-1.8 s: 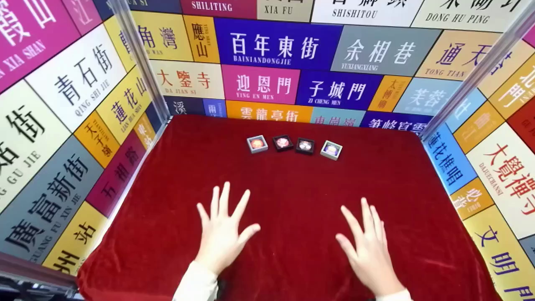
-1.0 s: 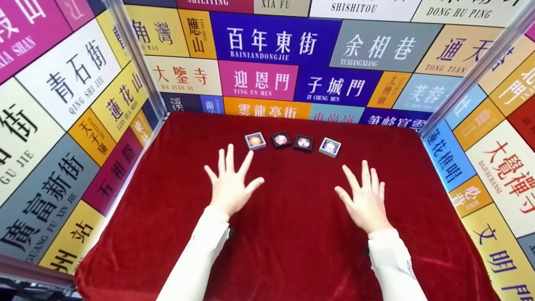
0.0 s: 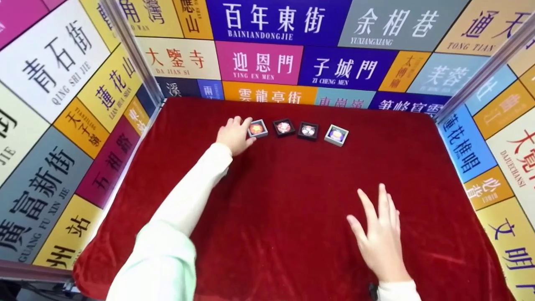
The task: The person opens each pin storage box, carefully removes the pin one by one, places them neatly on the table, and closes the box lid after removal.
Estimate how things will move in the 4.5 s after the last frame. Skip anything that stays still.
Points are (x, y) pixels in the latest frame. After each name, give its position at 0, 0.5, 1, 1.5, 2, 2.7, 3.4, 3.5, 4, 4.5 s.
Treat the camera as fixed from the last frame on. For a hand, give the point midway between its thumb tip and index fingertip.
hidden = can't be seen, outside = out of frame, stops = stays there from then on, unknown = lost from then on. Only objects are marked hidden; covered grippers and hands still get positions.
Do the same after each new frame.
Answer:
gray square pin box: (257, 129) (259, 128) (262, 129) (262, 127) (273, 148) (286, 178) (291, 179) (292, 178) (285, 181) (275, 186)
round orange pin: (257, 129) (258, 128) (259, 128) (260, 127) (270, 148) (283, 177) (288, 180) (289, 179) (282, 181) (272, 186)
left hand: (259, 125) (265, 124) (270, 123) (269, 123) (284, 141) (301, 176) (310, 177) (310, 175) (303, 180) (295, 189)
right hand: (358, 200) (365, 222) (368, 228) (363, 227) (358, 224) (316, 180) (299, 162) (301, 161) (293, 164) (284, 172)

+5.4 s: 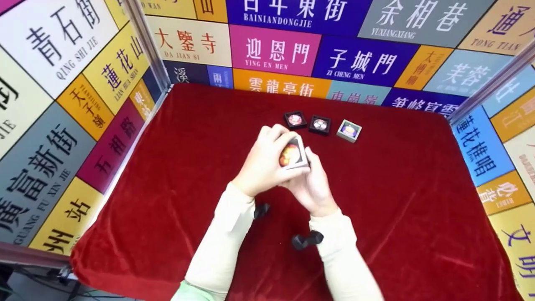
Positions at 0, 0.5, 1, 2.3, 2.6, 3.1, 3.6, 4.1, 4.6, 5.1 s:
gray square pin box: (293, 155) (296, 158) (297, 193) (298, 201) (300, 205) (298, 202) (302, 201) (298, 190) (295, 183) (297, 182)
round orange pin: (290, 155) (293, 159) (295, 193) (295, 201) (297, 205) (296, 203) (300, 202) (295, 191) (293, 184) (294, 183)
left hand: (311, 152) (313, 155) (316, 189) (318, 196) (320, 201) (318, 199) (322, 199) (316, 186) (313, 179) (316, 177)
right hand: (301, 141) (304, 143) (308, 181) (308, 185) (310, 189) (307, 184) (310, 184) (306, 177) (305, 171) (307, 170)

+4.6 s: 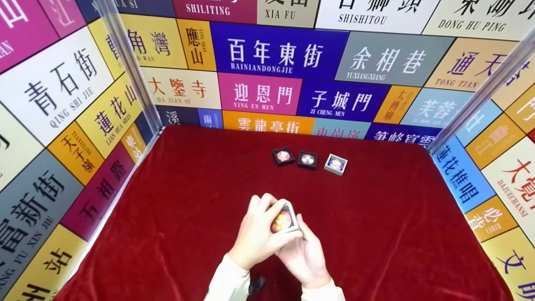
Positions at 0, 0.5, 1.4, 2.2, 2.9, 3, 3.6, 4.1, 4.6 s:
gray square pin box: (284, 220) (286, 219) (280, 215) (284, 212) (285, 216) (285, 217) (283, 214) (254, 206) (254, 208)
round orange pin: (282, 222) (283, 220) (277, 217) (288, 211) (289, 216) (290, 217) (311, 208) (340, 209) (342, 219)
left hand: (302, 215) (304, 213) (294, 205) (277, 198) (282, 202) (283, 202) (276, 202) (247, 198) (247, 199)
right hand: (293, 207) (295, 207) (295, 204) (307, 197) (291, 210) (291, 210) (313, 204) (342, 203) (344, 214)

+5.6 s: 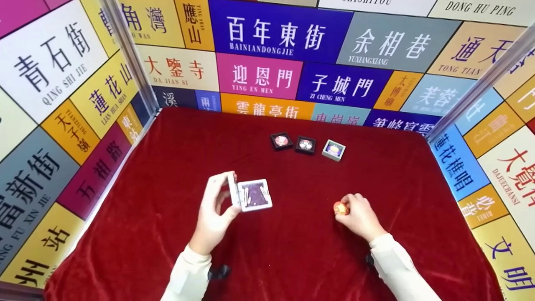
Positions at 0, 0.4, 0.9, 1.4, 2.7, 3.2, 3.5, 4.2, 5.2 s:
gray square pin box: (251, 195) (251, 196) (253, 197) (258, 183) (254, 184) stops
left hand: (244, 185) (244, 186) (246, 185) (249, 171) (249, 173) (248, 173) (246, 172) (241, 213) (240, 214)
right hand: (346, 206) (345, 207) (344, 206) (345, 208) (344, 209) (344, 210) (344, 210) (343, 209) (345, 178)

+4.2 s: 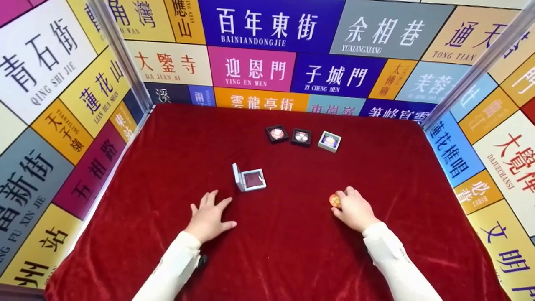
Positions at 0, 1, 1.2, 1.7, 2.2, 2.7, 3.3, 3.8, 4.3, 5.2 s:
pale green box with purple pin: (329, 141) (329, 141) (329, 141) (329, 141) (328, 142) (328, 144) (335, 163) (337, 171) (331, 176) (309, 188)
left hand: (238, 207) (237, 208) (238, 208) (238, 209) (238, 209) (238, 208) (238, 209) (238, 208) (258, 187) (302, 182)
right hand: (340, 199) (341, 169) (342, 158) (340, 147) (338, 148) (339, 149) (349, 172) (351, 182) (346, 186) (326, 199)

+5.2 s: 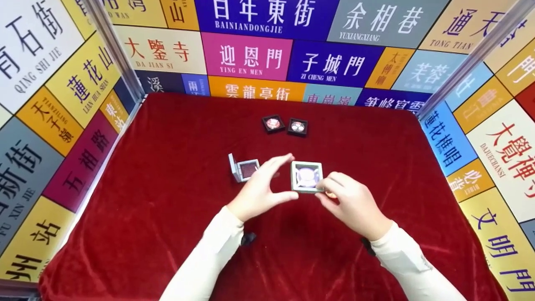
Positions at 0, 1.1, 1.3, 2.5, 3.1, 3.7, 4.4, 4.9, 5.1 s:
pale green box with purple pin: (307, 177) (304, 180) (307, 184) (298, 191) (300, 195) (298, 196) (294, 193) (295, 196) (297, 198)
left hand: (300, 172) (301, 174) (304, 178) (314, 191) (318, 195) (316, 194) (312, 192) (312, 195) (315, 197)
right hand: (324, 188) (321, 171) (316, 169) (308, 181) (310, 185) (308, 185) (303, 186) stops

